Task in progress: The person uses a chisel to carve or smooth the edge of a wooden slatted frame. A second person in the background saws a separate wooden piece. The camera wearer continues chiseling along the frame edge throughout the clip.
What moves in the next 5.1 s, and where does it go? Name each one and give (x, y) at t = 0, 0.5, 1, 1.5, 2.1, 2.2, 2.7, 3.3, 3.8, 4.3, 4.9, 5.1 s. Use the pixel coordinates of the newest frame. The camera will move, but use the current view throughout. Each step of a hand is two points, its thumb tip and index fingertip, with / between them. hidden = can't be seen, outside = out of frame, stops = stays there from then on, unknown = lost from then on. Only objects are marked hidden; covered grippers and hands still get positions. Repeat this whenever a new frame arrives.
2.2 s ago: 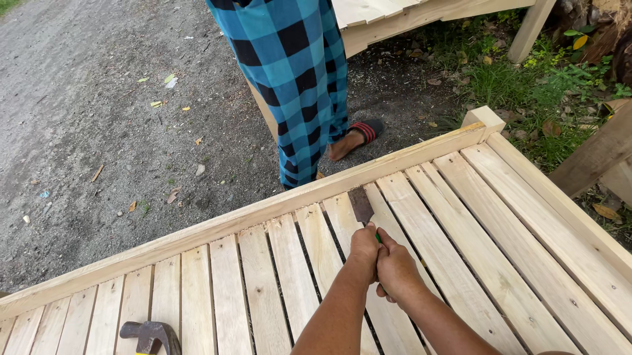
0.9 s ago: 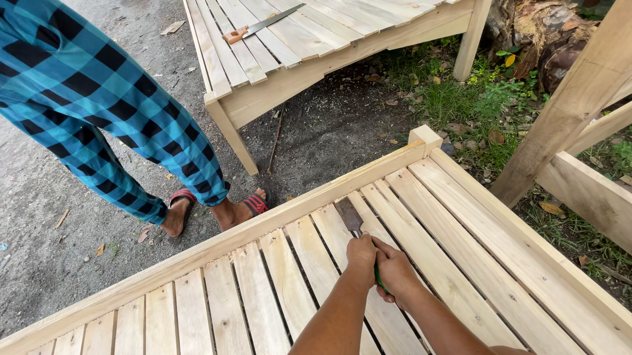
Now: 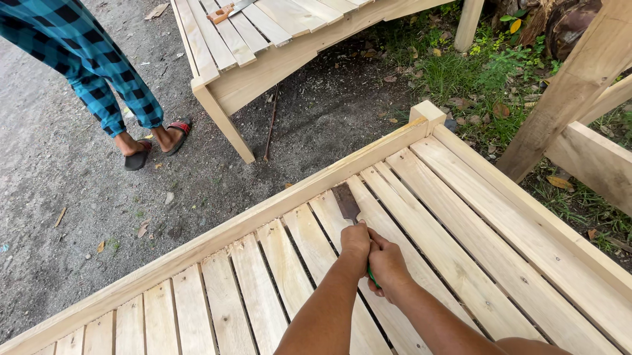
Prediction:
chisel with green handle: (350, 208) (351, 207) (358, 203) (355, 203) (355, 204) (355, 205) (356, 204) (358, 202) (355, 203) (362, 201) stops
left hand: (363, 220)/(370, 232) (367, 218)/(370, 232) (371, 215)/(372, 230) (366, 212)/(371, 225) (367, 214)/(369, 227) (368, 215)/(371, 229) (371, 212)/(376, 226) (374, 212)/(382, 223) (367, 213)/(377, 227) (375, 207)/(375, 222) (383, 213)/(387, 224) (377, 213)/(386, 222)
right hand: (373, 240)/(362, 227) (380, 236)/(366, 228) (383, 230)/(370, 226) (379, 230)/(367, 222) (374, 238)/(367, 227) (376, 236)/(366, 227) (379, 233)/(371, 225) (386, 226)/(373, 221) (381, 232)/(371, 223) (387, 227)/(375, 222) (400, 228)/(386, 224) (392, 228)/(379, 219)

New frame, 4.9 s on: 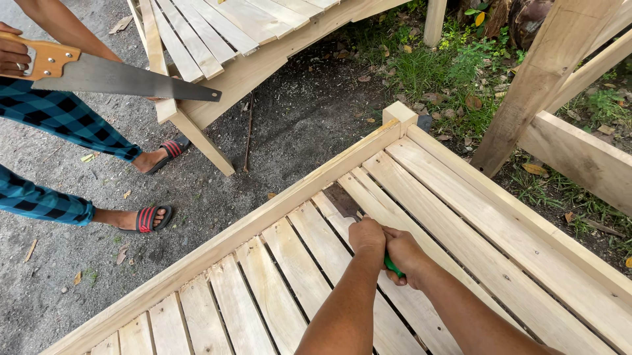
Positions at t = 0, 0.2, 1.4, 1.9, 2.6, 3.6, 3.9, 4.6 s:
chisel with green handle: (349, 207) (345, 207) (355, 202) (359, 200) (354, 199) (361, 199) (363, 198) (353, 201)
left hand: (366, 217)/(371, 227) (360, 218)/(370, 226) (369, 211)/(375, 225) (375, 210)/(385, 223) (364, 209)/(378, 220) (376, 207)/(382, 219) (382, 207)/(389, 219) (366, 210)/(380, 220)
right hand: (382, 234)/(368, 230) (374, 235)/(361, 226) (379, 235)/(369, 222) (388, 227)/(376, 216) (376, 230)/(370, 218) (392, 226)/(378, 225) (398, 220)/(384, 219) (384, 228)/(373, 219)

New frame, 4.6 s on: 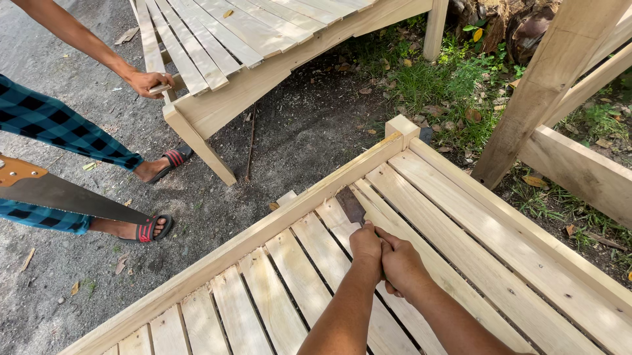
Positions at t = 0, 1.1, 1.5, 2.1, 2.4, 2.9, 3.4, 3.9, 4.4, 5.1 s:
chisel with green handle: (355, 212) (375, 204) (371, 203) (374, 202) (378, 200) (374, 201) (377, 201) (372, 199) (382, 195) (382, 193)
left hand: (369, 221)/(383, 232) (389, 215)/(397, 225) (384, 213)/(394, 223) (391, 210)/(402, 222) (393, 208)/(403, 219) (389, 215)/(397, 225) (394, 211)/(405, 221) (383, 209)/(398, 219) (394, 205)/(406, 216) (395, 205)/(406, 215)
right hand: (387, 240)/(375, 230) (405, 229)/(392, 223) (403, 229)/(388, 220) (407, 223)/(391, 220) (410, 227)/(395, 217) (403, 229)/(393, 223) (413, 223)/(398, 219) (404, 225)/(394, 216) (413, 221)/(398, 213) (413, 219)/(398, 212)

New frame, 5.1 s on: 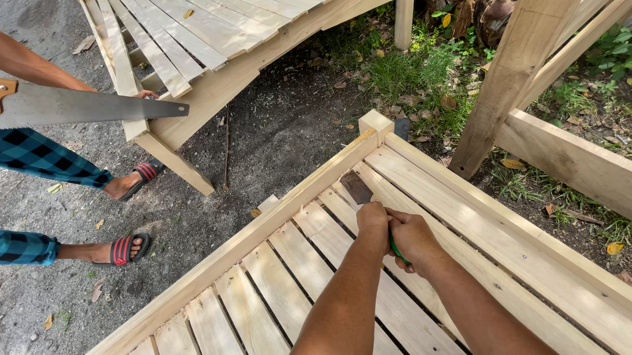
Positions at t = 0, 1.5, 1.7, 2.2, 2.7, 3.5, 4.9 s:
chisel with green handle: (361, 193) (366, 190) (364, 190) (370, 186) (383, 176) (372, 180) (381, 178)
left hand: (376, 203)/(388, 213) (376, 199)/(384, 212) (375, 199)/(380, 212) (382, 198)/(392, 206) (394, 187)/(406, 198) (379, 191)/(388, 204) (388, 189)/(398, 202)
right hand: (394, 218)/(379, 212) (394, 217)/(382, 206) (391, 219)/(381, 208) (400, 215)/(389, 205) (412, 202)/(400, 193) (391, 210)/(387, 197) (403, 208)/(395, 197)

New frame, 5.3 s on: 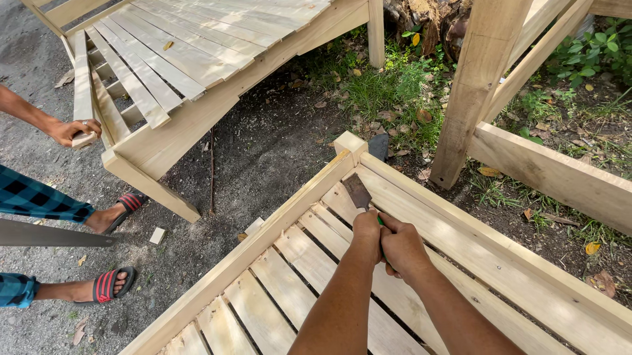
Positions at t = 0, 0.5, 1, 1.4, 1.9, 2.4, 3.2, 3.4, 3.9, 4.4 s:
chisel with green handle: (361, 197) (362, 198) (358, 196) (358, 197) (321, 231) (243, 311) outside outside stops
left hand: (371, 209)/(383, 220) (373, 209)/(385, 221) (368, 199)/(368, 211) (369, 203)/(371, 216) (334, 235)/(338, 248) (262, 313)/(276, 325) outside outside outside outside
right hand: (384, 227)/(376, 214) (388, 228)/(380, 216) (377, 221)/(369, 209) (374, 226)/(368, 214) (333, 270)/(328, 254) outside/(250, 339) outside outside outside outside

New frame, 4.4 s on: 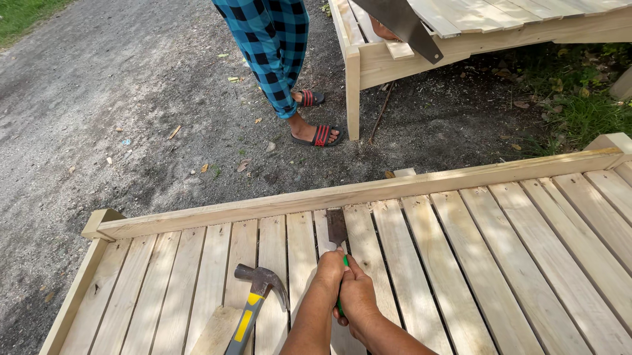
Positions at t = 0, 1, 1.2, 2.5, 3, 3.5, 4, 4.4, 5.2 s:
chisel with green handle: (338, 233) (330, 234) (329, 234) (324, 236) (326, 234) (322, 239) (319, 236) (325, 234) (336, 234)
left hand: (339, 246)/(349, 259) (330, 248)/(335, 264) (329, 249)/(335, 263) (327, 250)/(334, 264) (329, 246)/(339, 259) (325, 257)/(335, 278) (313, 254)/(324, 280) (332, 244)/(338, 259) (340, 245)/(347, 260)
right hand: (348, 267)/(346, 256) (333, 270)/(337, 258) (333, 268)/(338, 258) (329, 274)/(329, 258) (332, 271)/(333, 256) (329, 278)/(332, 262) (325, 272)/(329, 257) (336, 270)/(334, 259) (344, 268)/(344, 255)

